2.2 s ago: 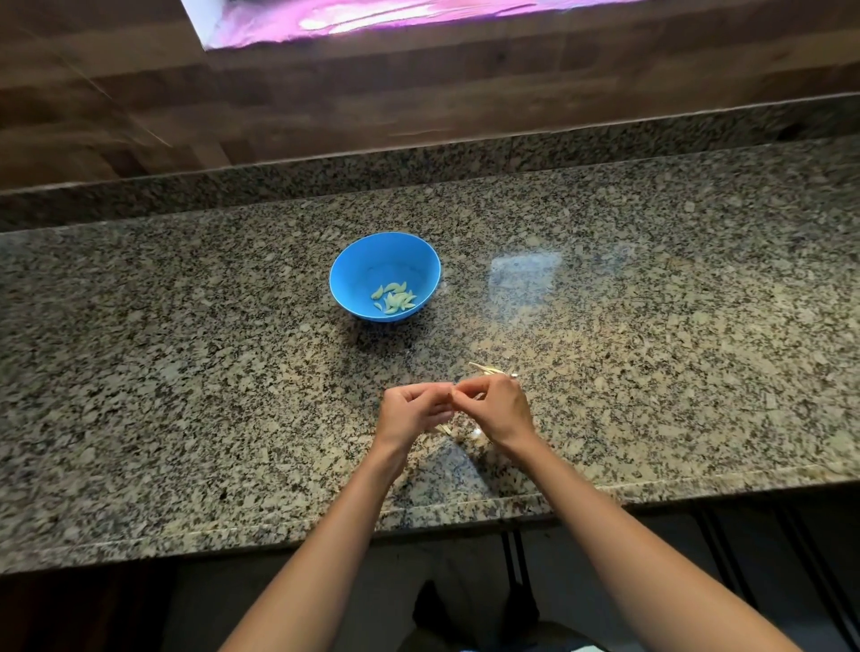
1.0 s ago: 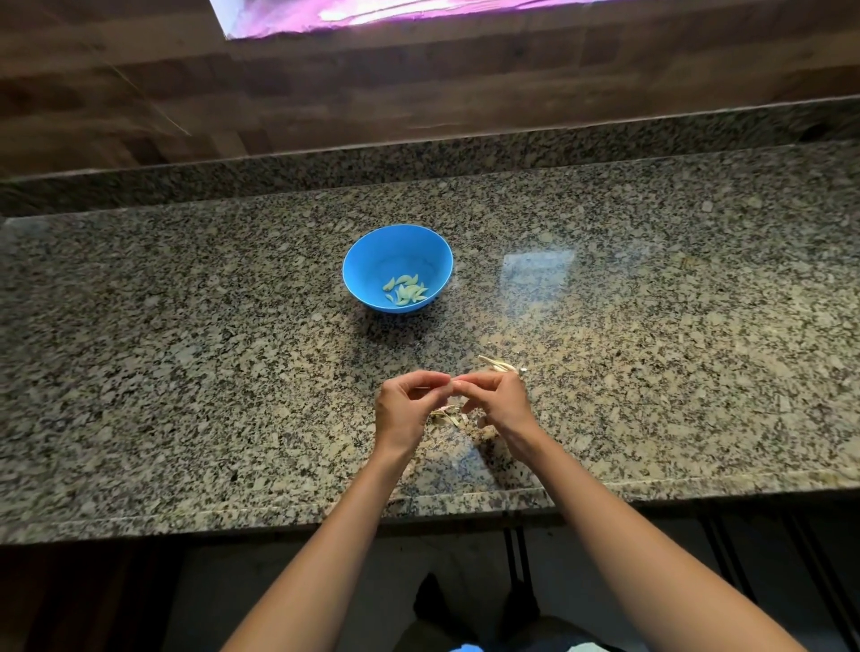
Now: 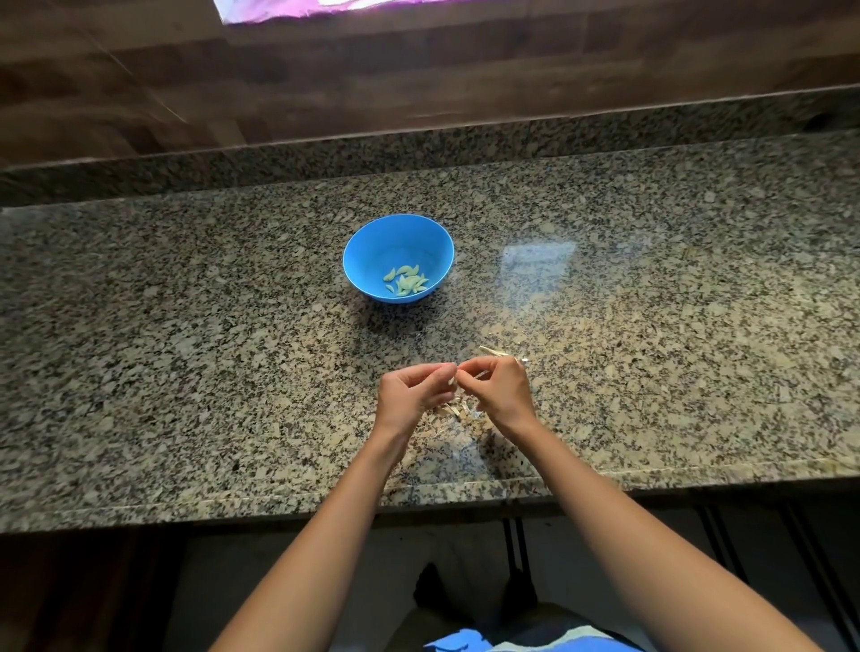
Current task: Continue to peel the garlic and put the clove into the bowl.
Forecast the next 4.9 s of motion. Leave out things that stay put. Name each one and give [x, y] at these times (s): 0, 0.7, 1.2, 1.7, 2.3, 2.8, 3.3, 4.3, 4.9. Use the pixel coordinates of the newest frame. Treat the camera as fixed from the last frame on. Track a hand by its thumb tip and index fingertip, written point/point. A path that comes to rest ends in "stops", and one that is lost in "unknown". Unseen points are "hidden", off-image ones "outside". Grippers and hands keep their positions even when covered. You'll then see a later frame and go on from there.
small garlic clove: [456, 368] [384, 371] [377, 382] stops
bunch of garlic skins: [457, 409] [457, 409] [461, 406] [465, 403] [508, 401] [568, 396] [529, 398] [548, 414] [547, 426]
left hand: [455, 374]/[454, 370] [384, 373]/[384, 362] [466, 417]/[490, 389] [454, 387]/[456, 379] [480, 364]/[483, 356] [522, 339]/[515, 322] [461, 419]/[484, 400] [480, 392]/[471, 383] [434, 391]/[438, 390]
right hand: [453, 374]/[451, 377] [473, 376]/[471, 378] [501, 379]/[494, 382] [474, 392]/[459, 400] [496, 381]/[484, 380] [548, 383]/[538, 380] [516, 379]/[507, 378] [542, 392]/[531, 390] [532, 396]/[522, 395]

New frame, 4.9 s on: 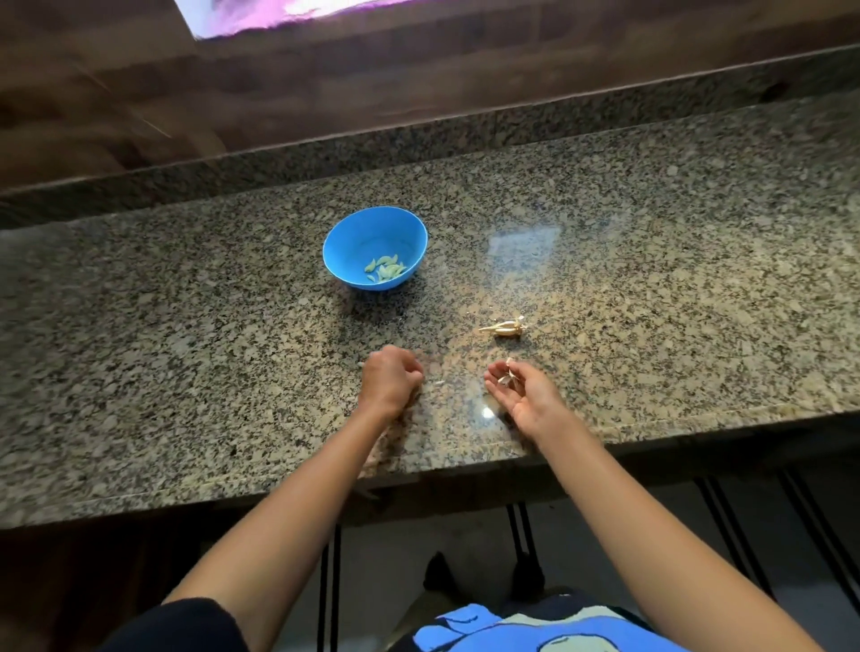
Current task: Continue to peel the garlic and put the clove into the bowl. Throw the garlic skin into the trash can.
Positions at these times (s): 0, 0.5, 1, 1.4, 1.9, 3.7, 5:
bunch of garlic skins: [507, 379] [483, 388] [503, 401] [440, 391] [55, 648] outside hidden
left hand: [416, 369]/[419, 368] [419, 371]/[415, 374] [451, 387]/[453, 400] [385, 375]/[390, 369] outside outside outside
right hand: [506, 365]/[496, 364] [478, 376]/[469, 377] [500, 387]/[490, 389] [432, 378]/[424, 382] outside outside outside

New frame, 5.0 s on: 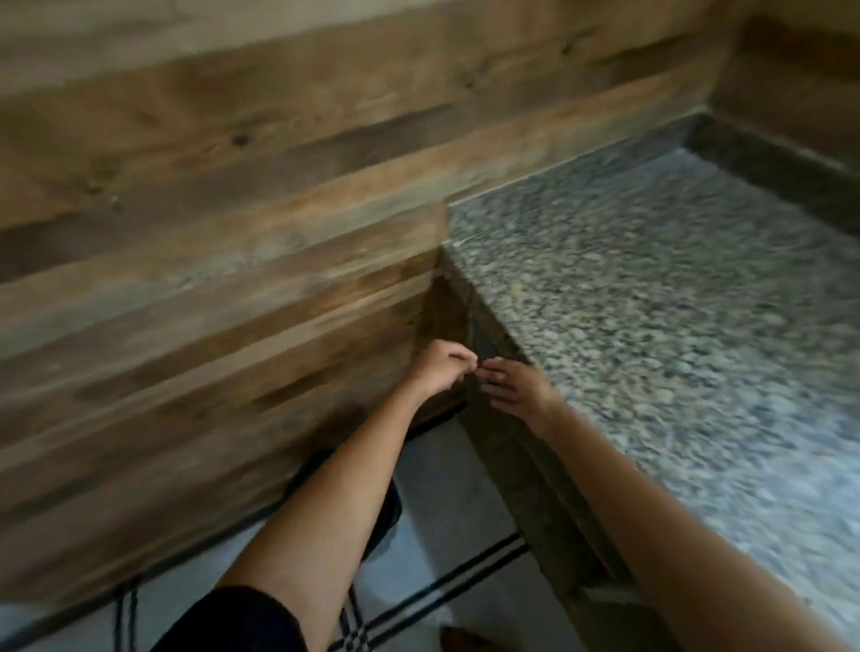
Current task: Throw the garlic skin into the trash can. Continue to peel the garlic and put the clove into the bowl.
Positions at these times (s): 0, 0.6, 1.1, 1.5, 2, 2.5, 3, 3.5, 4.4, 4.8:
left hand: [473, 365]/[477, 365] outside outside outside outside outside outside outside outside outside
right hand: [497, 361]/[480, 365] outside outside outside outside outside outside outside outside outside

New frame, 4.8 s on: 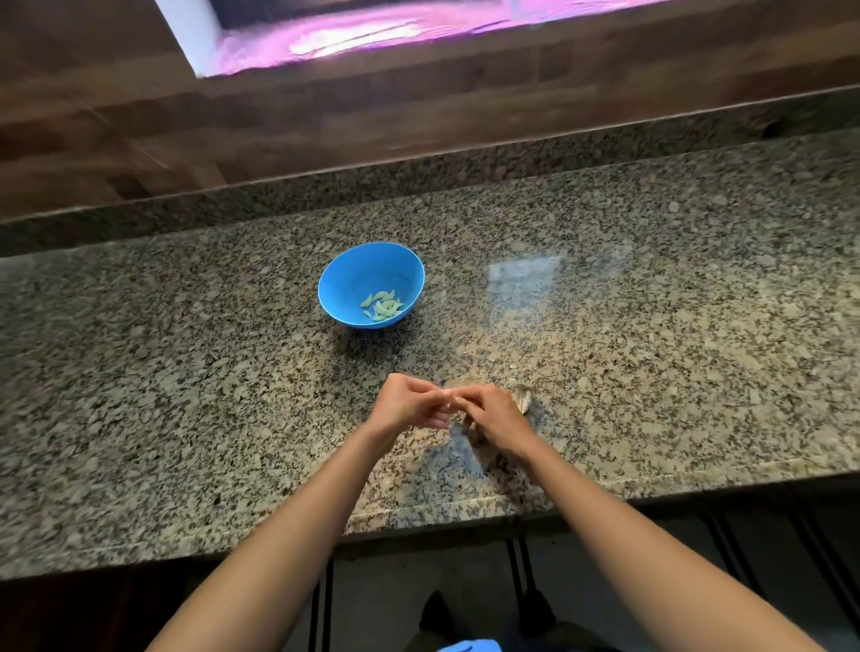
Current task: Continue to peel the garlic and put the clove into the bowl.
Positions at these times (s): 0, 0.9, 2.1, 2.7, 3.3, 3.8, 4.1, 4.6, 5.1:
small garlic clove: [450, 398] [434, 399] [435, 400] [438, 398] [429, 396] [431, 379] [438, 382] [443, 399] [387, 388]
left hand: [453, 397]/[453, 403] [429, 395]/[434, 405] [441, 409]/[438, 398] [440, 406]/[437, 392] [427, 393]/[431, 411] [426, 373]/[425, 375] [430, 373]/[428, 384] [430, 397]/[432, 384] [386, 395]/[382, 387]
right hand: [452, 401]/[443, 393] [441, 401]/[437, 398] [441, 397]/[440, 397] [444, 399]/[438, 398] [434, 387]/[432, 395] [437, 383]/[431, 393] [441, 385]/[439, 396] [447, 403]/[441, 412] [458, 403]/[463, 400]

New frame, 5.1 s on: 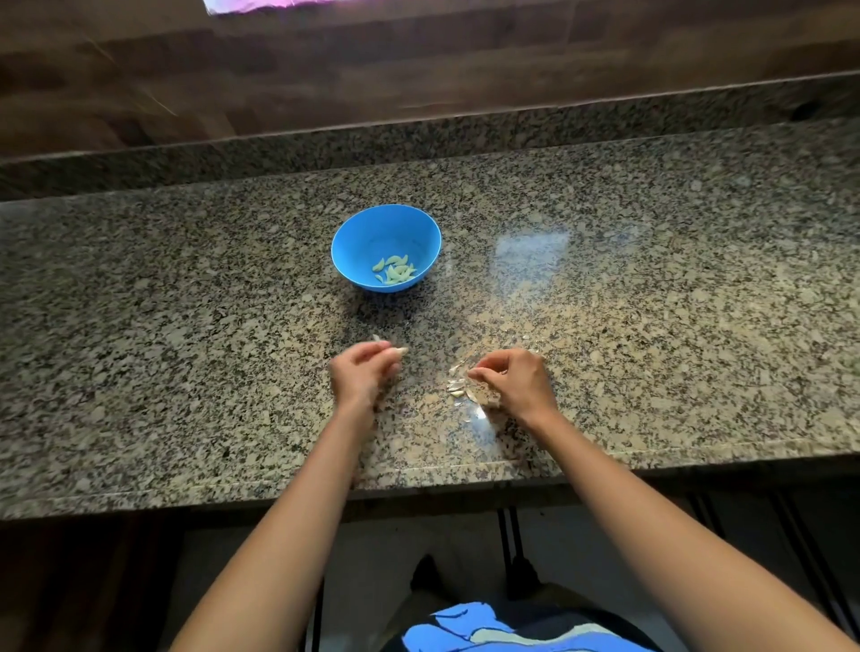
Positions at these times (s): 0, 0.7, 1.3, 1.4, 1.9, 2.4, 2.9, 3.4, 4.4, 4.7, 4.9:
small garlic clove: [400, 351] [376, 357] stops
bunch of garlic skins: [461, 386] [470, 394] [452, 371] [453, 371] [452, 372] [455, 371] [447, 379] [410, 362] [474, 381] [426, 405] [463, 395]
left hand: [399, 359]/[394, 351] [463, 400]/[462, 386] [452, 384]/[450, 370] [456, 385]/[451, 369] [453, 377]/[450, 369] [450, 377]/[449, 366] [442, 385]/[447, 382] [419, 372]/[422, 359] [468, 389]/[472, 363] [413, 424]/[422, 413] [452, 389]/[455, 378]
right hand: [471, 370]/[475, 367] [481, 374]/[485, 368] [452, 377]/[451, 375] [452, 375]/[451, 373] [452, 376]/[449, 378] [458, 373]/[452, 376] [449, 380]/[448, 394] [447, 366]/[450, 375] [504, 369]/[495, 365] [480, 379]/[469, 385] [462, 389]/[444, 398]

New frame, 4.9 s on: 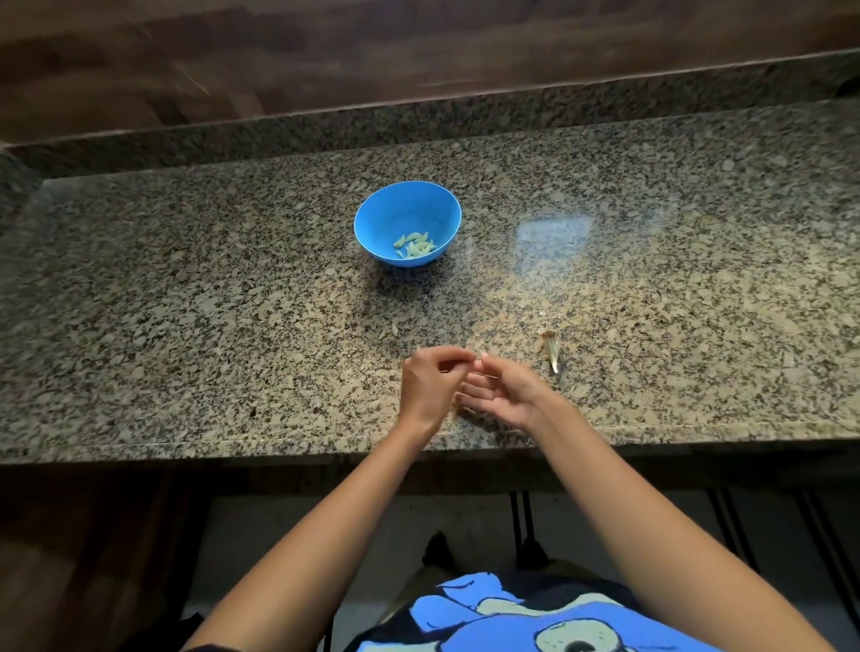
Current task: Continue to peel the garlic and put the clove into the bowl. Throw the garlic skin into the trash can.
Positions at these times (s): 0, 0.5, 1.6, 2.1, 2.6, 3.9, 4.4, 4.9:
bunch of garlic skins: [477, 362] [495, 373] [471, 369] [155, 521] outside outside outside outside
left hand: [467, 359]/[470, 348] [451, 360]/[459, 348] [398, 412]/[404, 407] [122, 560]/[100, 556] outside outside outside outside
right hand: [477, 360]/[459, 368] [497, 366]/[490, 365] [473, 361]/[461, 362] [155, 507]/[140, 526] outside outside outside outside

